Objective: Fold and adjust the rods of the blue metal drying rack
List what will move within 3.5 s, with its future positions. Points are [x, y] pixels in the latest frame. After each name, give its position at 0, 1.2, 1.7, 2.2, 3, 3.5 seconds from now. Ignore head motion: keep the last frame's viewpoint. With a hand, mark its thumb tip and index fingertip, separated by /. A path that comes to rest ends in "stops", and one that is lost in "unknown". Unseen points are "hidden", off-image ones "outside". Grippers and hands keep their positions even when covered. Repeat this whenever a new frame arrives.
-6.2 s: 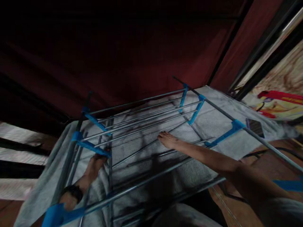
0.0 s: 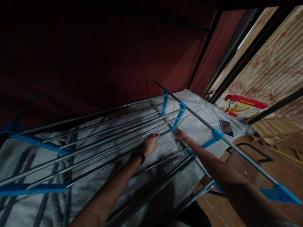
thin gray metal rod: [135, 149] [129, 151] [132, 150] [133, 153] [137, 149] [138, 148]
left hand: [155, 141]/[160, 136] [154, 142]/[160, 140] [144, 148]/[147, 147] [138, 152]/[141, 153] [120, 162]/[120, 157] unknown

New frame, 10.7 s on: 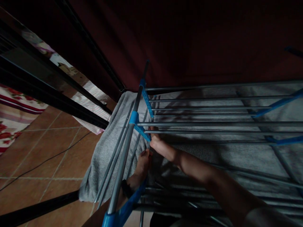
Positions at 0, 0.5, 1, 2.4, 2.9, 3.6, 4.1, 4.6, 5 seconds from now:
thin gray metal rod: hidden hidden [211, 144] [211, 141] [210, 140] [203, 139] [208, 140] stops

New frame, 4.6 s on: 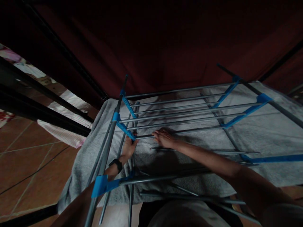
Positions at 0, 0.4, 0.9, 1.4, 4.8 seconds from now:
left hand: [137, 140]/[136, 136] [137, 137]/[136, 134] [137, 138]/[135, 136] [132, 148]/[130, 141] [131, 152]/[132, 150]
right hand: [155, 140]/[153, 138] [176, 136]/[171, 132] [198, 145]/[193, 143] [210, 194]/[202, 194] [214, 170]/[205, 157]

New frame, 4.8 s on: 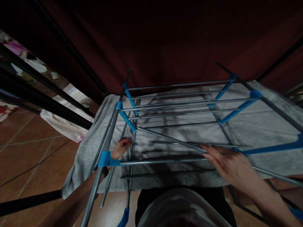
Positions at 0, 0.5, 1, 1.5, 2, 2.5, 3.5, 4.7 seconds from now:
thin gray metal rod: [208, 152] [194, 136] [171, 133] [174, 131] [174, 130] [173, 129] [178, 122] [178, 123]
left hand: [130, 144]/[131, 143] [130, 138]/[130, 135] [130, 140]/[128, 134] [132, 140]/[131, 137] [134, 140]/[133, 137] [130, 133]/[134, 131] [137, 129]/[135, 128] unknown
right hand: [206, 157]/[198, 147] [180, 136]/[178, 136] [173, 134]/[168, 135] [177, 132]/[172, 132] [177, 132]/[173, 132] [176, 130]/[172, 129] [148, 130]/[141, 129] [132, 130]/[134, 129]

